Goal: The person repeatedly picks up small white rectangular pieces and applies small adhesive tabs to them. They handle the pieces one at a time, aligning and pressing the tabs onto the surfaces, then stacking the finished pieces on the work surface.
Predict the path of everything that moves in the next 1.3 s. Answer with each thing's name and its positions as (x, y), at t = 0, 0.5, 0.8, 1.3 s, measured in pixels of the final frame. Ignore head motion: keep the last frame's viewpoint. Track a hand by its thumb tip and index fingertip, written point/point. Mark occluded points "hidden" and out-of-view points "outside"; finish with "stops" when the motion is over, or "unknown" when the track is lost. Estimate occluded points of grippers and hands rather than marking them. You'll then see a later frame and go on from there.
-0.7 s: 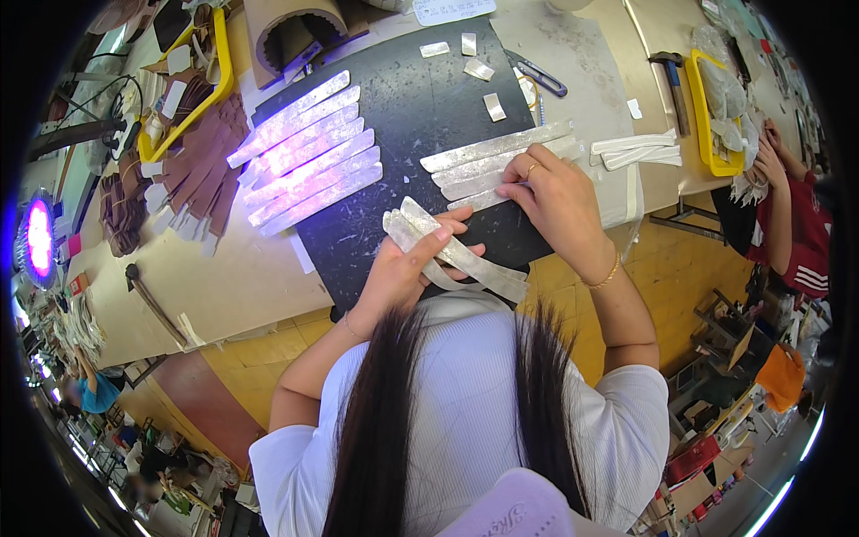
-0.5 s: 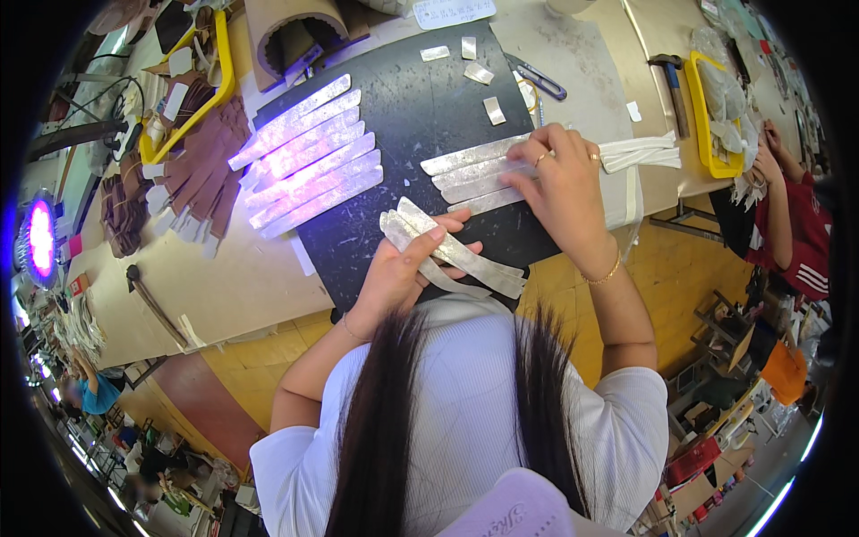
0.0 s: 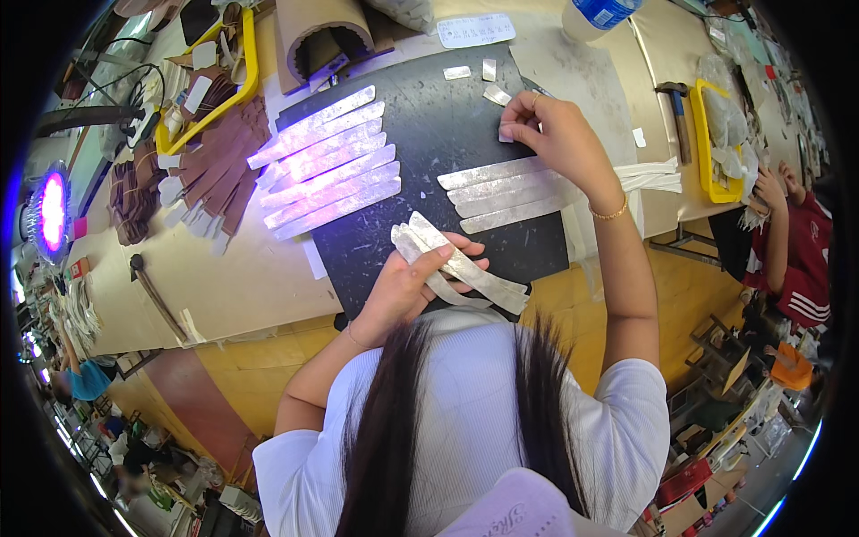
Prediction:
bunch of silvery white strips: (436, 275) (440, 266) (446, 258) (446, 239)
single silvery white strip: (464, 268) (469, 264) (465, 234) (492, 142)
small silvery rectangular tab: (506, 133) (450, 101) stops
left hand: (446, 243)/(465, 239) (449, 242)/(463, 233) (445, 219)/(456, 207) (426, 196)/(450, 194)
right hand: (506, 126)/(504, 113) (463, 99)/(463, 89) (466, 233)/(475, 225) (499, 134)/(503, 130)

